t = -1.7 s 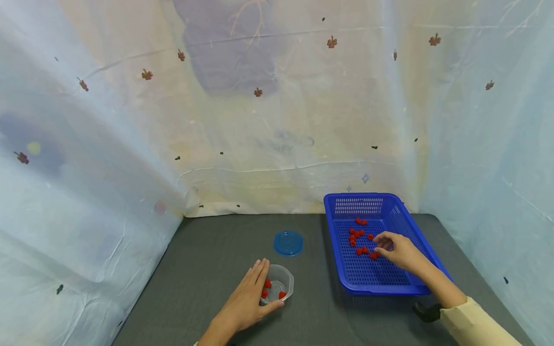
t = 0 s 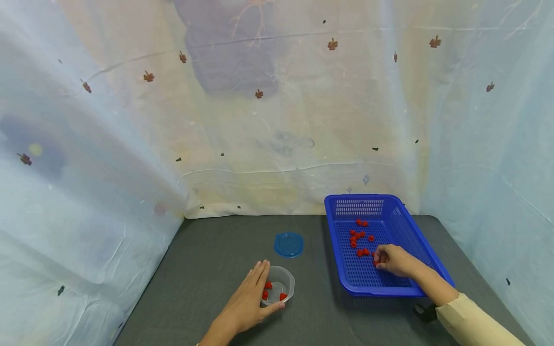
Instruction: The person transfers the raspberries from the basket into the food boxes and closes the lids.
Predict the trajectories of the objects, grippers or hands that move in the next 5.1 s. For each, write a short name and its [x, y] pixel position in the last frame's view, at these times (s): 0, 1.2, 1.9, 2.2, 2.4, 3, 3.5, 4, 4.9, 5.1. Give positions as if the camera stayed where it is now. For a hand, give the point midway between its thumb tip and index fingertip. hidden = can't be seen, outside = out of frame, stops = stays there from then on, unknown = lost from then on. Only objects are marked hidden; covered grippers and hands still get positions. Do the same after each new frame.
red raspberry: [376, 263] [372, 255] [370, 247] [367, 244] [364, 243] [354, 243] [341, 246] [324, 252] [298, 263] [292, 266]
right hand: [375, 266] [370, 260] [367, 251] [363, 249] [360, 248] [350, 247] [336, 250] [320, 255] [292, 267] [287, 271]

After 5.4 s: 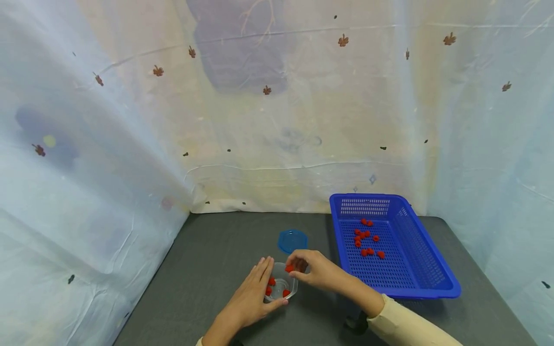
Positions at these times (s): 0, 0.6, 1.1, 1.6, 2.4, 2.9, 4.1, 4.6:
red raspberry: [289, 268] [272, 295] stops
right hand: [284, 274] [283, 274] [296, 266] [315, 254] [350, 241] [363, 242] [377, 252] [378, 255]

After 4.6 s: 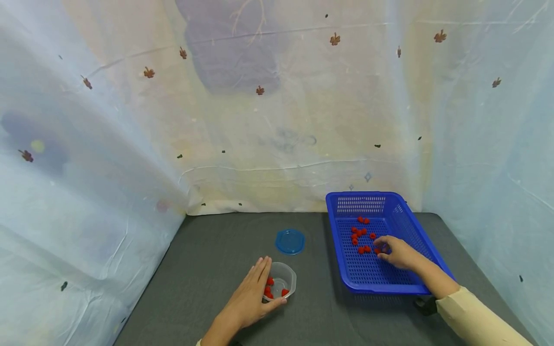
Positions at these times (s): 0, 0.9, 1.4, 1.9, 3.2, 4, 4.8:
red raspberry: [377, 251] [379, 256] [379, 257] [376, 250] [373, 239] [365, 236] [348, 236]
right hand: [375, 252] [377, 261] [375, 260] [372, 255] [368, 243] [362, 239] [343, 239]

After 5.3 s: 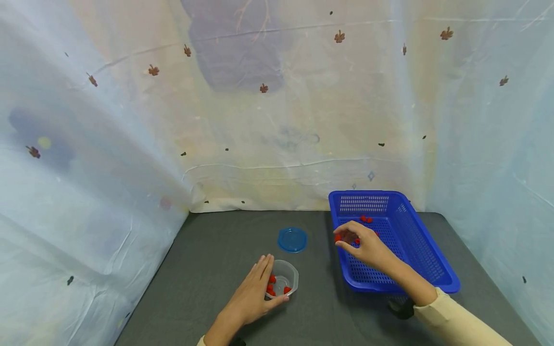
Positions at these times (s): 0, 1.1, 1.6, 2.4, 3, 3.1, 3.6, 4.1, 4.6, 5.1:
red raspberry: [338, 237] [308, 252] [295, 258] [278, 289] stops
right hand: [333, 241] [303, 255] [289, 263] [281, 267] [298, 251] [303, 249] [331, 238] [354, 236] [365, 237] [367, 241]

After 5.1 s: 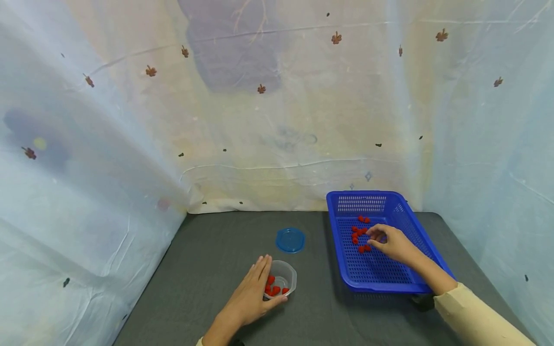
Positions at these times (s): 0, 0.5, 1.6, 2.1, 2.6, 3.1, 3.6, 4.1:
red raspberry: [367, 248] [367, 248] [371, 253] [372, 255] [369, 250] [369, 244] [361, 244] [351, 241]
right hand: [365, 241] [367, 247] [369, 257] [370, 258] [368, 254] [366, 249] [359, 247] [348, 245]

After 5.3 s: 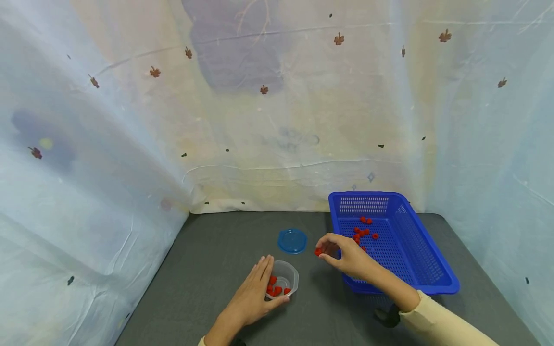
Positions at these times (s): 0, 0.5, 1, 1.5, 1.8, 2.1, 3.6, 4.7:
red raspberry: [319, 252] [300, 262] [286, 268] [284, 279] stops
right hand: [315, 255] [296, 265] [283, 272] [286, 267] [296, 258] [307, 251] [351, 240] [361, 250]

